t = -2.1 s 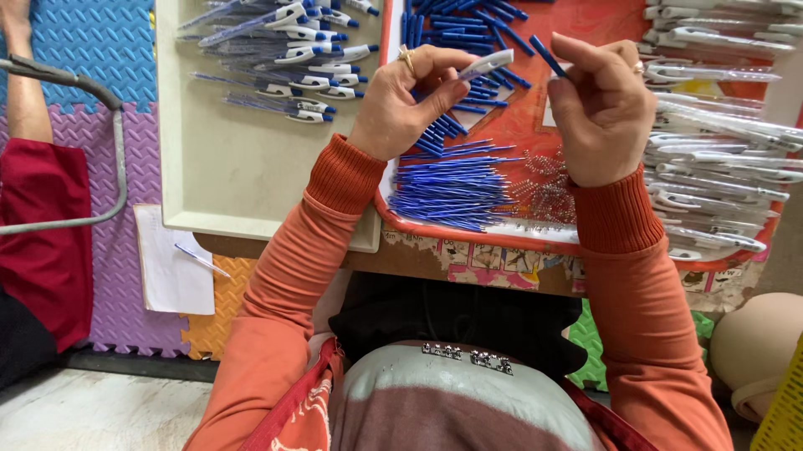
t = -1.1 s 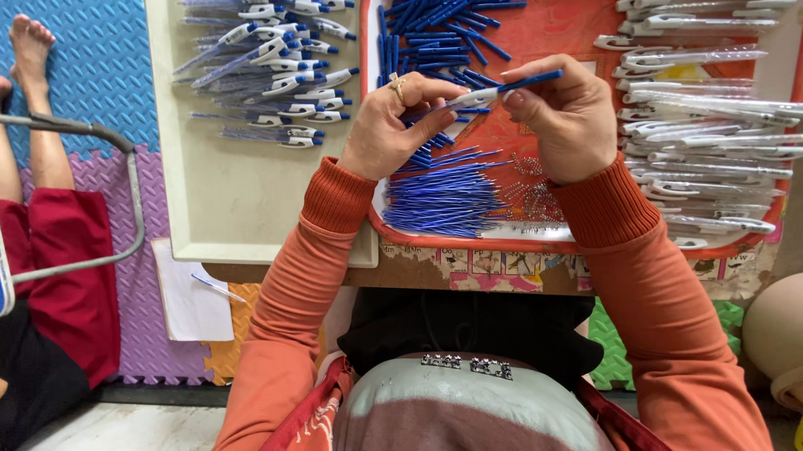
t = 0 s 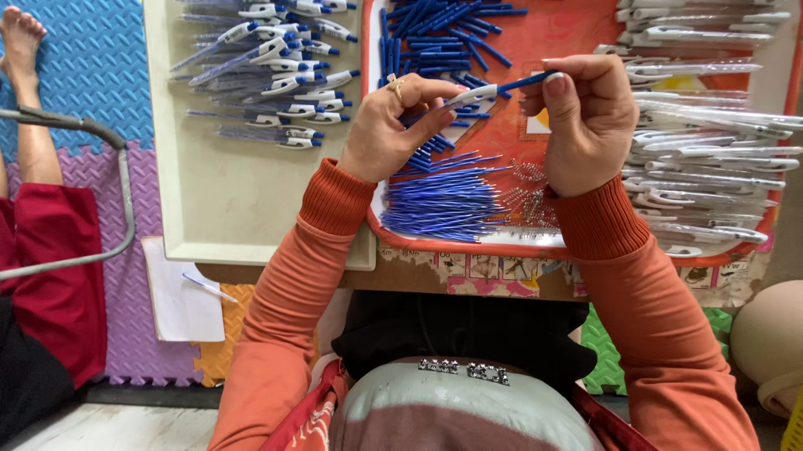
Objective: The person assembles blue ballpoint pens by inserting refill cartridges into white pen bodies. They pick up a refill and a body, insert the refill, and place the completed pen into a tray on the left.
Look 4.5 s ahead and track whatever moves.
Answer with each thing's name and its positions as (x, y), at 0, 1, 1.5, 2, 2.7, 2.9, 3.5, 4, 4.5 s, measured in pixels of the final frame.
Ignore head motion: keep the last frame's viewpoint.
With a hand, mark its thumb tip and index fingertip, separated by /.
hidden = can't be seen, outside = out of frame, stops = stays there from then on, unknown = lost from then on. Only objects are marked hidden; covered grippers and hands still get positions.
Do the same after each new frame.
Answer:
white and clear pen body: (462, 100) (467, 92) (454, 84) hidden hidden hidden hidden hidden hidden
blue pen plunger: (527, 81) (500, 81) (492, 70) hidden hidden hidden hidden hidden hidden
white and clear pen body: hidden hidden hidden hidden (437, 104) (429, 108) (449, 115) (475, 110) (483, 131)
small metal spring: hidden hidden hidden hidden hidden hidden hidden (524, 147) (525, 110)
left hand: (452, 114)/(461, 91) (449, 109)/(462, 86) (434, 96)/(440, 75) (235, 53)/(239, 56) (436, 95)/(440, 84) (432, 105)/(426, 81) (457, 122)/(465, 80) (471, 139)/(479, 103) (473, 150)/(488, 125)
right hand: (557, 74)/(554, 73) (528, 89)/(527, 69) (634, 105)/(638, 90) unknown

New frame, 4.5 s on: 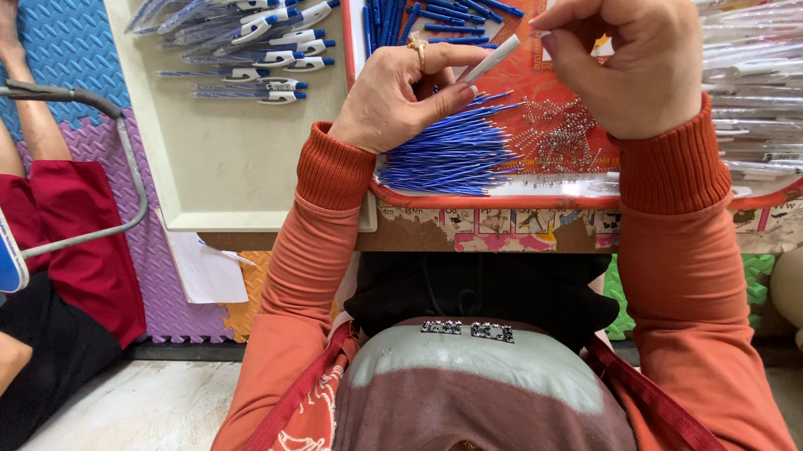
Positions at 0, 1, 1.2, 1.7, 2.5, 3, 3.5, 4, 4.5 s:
white and clear pen body: (484, 65) (485, 64) (435, 25) (439, 0) (475, 50) (478, 49) (444, 1) outside (457, 21)
small metal spring: (536, 33) (522, 41) hidden hidden hidden hidden hidden hidden hidden
blue pen plunger: hidden hidden hidden hidden hidden hidden hidden (478, 47) (548, 9)
left hand: (474, 89)/(490, 56) (474, 88)/(489, 54) (436, 47)/(454, 28) (431, 31)/outside (461, 70)/(479, 37) (464, 70)/(482, 40) (435, 39)/(448, 0) (435, 35)/(447, 1) (446, 48)/(460, 11)
right hand: (558, 30)/(542, 31) (534, 31)/(528, 32) (504, 57)/(502, 55) (466, 108)/(481, 115) outside outside (484, 55)/(473, 32) (505, 67)/(486, 36) (523, 36)/(548, 18)

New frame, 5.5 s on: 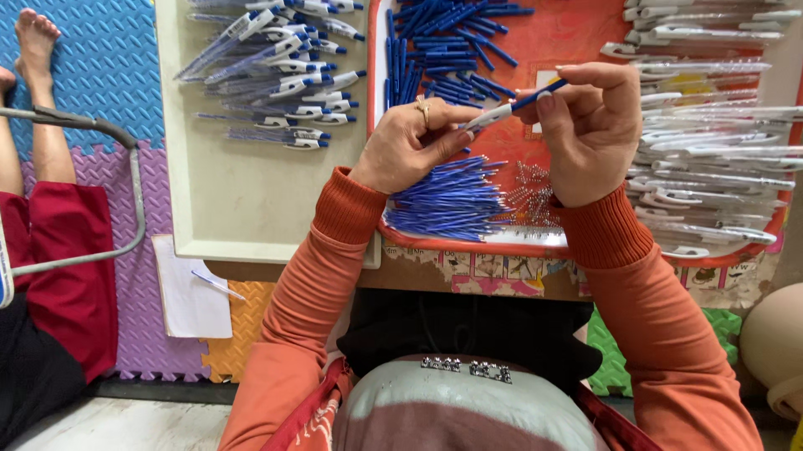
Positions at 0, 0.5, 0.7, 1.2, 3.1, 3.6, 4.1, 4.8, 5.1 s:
white and clear pen body: (482, 120) (488, 115) (509, 96) (505, 103) hidden hidden hidden hidden hidden
blue pen plunger: (540, 94) (527, 104) (558, 84) (553, 88) hidden hidden hidden hidden hidden
left hand: (469, 139)/(484, 115) (468, 133)/(482, 105) (457, 119)/(476, 99) (460, 123)/(475, 104) unknown
right hand: (547, 94)/(566, 84) (534, 97)/(540, 95) (566, 83)/(567, 80) (557, 84)/(558, 82) (741, 67)/(742, 51) (648, 76)/(656, 62) (631, 74)/(636, 84) (556, 138)/(564, 134) (550, 138)/(559, 135)

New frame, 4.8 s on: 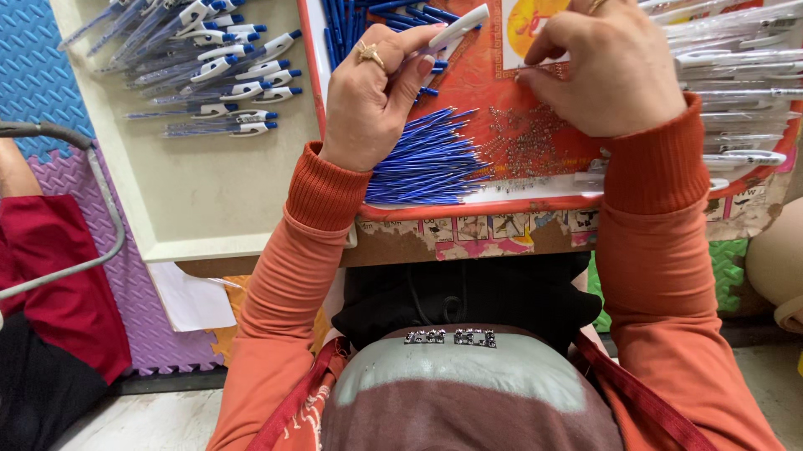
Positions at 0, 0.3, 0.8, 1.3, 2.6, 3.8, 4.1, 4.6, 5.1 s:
white and clear pen body: (449, 34) (453, 37) (459, 46) (462, 50) hidden (439, 44) (439, 43) (438, 44) (404, 12)
small metal spring: hidden (511, 73) (515, 43) (505, 35) hidden hidden hidden hidden hidden
thin blue ink refill: hidden hidden hidden hidden hidden (579, 2) (578, 3) (509, 21) hidden
left hand: (426, 58)/(433, 26) (428, 60)/(439, 30) (433, 67)/(449, 38) (436, 70)/(452, 40) (377, 37)/(380, 21) (415, 64)/(429, 35) (415, 63)/(428, 34) (417, 64)/(431, 37) (387, 44)/(397, 8)
right hand: (532, 68)/(542, 62) (526, 69)/(535, 65) (531, 30)/(540, 22) (508, 29)/(527, 21) (474, 78)/(448, 61) (517, 14)/(542, 13) (522, 13)/(549, 6) (499, 24)/outside (432, 94)/(440, 81)

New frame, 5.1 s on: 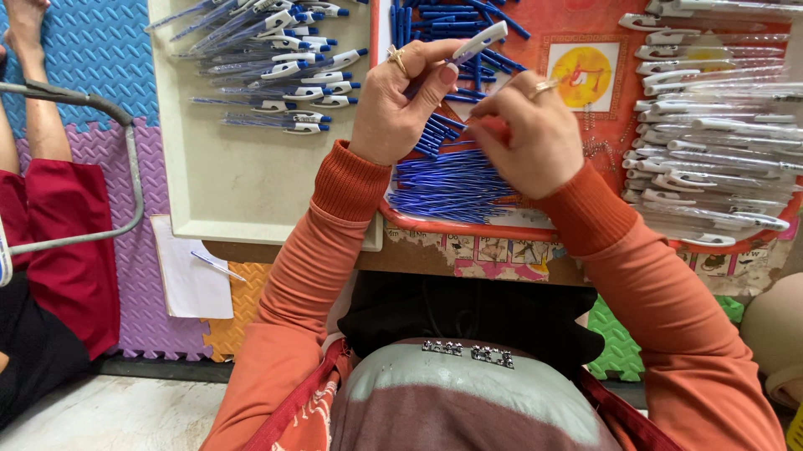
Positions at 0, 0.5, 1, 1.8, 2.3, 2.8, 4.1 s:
white and clear pen body: (470, 49) (472, 45) (475, 46) (489, 70) (495, 77) stops
blue pen plunger: (452, 121) (452, 121) (464, 119) (574, 56) (567, 53) (543, 66) (537, 65)
left hand: (451, 73)/(465, 45) (452, 71)/(467, 45) (454, 71)/(469, 46) (468, 86)/(483, 65) (471, 95)/(486, 72) stops
right hand: (476, 124)/(485, 113) (481, 119)/(491, 118) (480, 123)/(468, 99) (561, 58)/(578, 50) (558, 60)/(576, 28) (568, 56)/(546, 38) (548, 59)/(541, 62)

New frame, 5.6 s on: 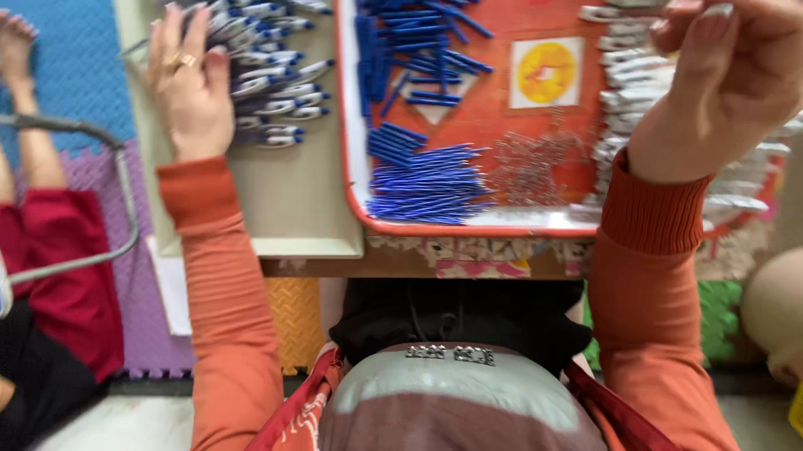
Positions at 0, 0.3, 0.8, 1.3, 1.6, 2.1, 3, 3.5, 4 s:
white and clear pen body: hidden hidden hidden (495, 93) (468, 66) (470, 78) (468, 93) (436, 59) (418, 47)
small metal spring: hidden hidden hidden hidden hidden (554, 123) (511, 92) hidden hidden
left hand: (216, 52)/(203, 13) (237, 47)/outside (426, 72)/(442, 65) (474, 117)/(488, 65) (447, 87)/(462, 56) (449, 94)/(467, 67) (457, 101)/(469, 75) (432, 73)/(428, 57) (419, 60)/(411, 43)
right hand: (729, 11)/(708, 20) (708, 33)/(700, 41) (617, 96)/(623, 86) (520, 89)/(550, 83) (585, 81)/(599, 82) (566, 110)/(568, 106) (522, 94)/(518, 82) (497, 81)/(484, 75) (442, 160)/(449, 151)

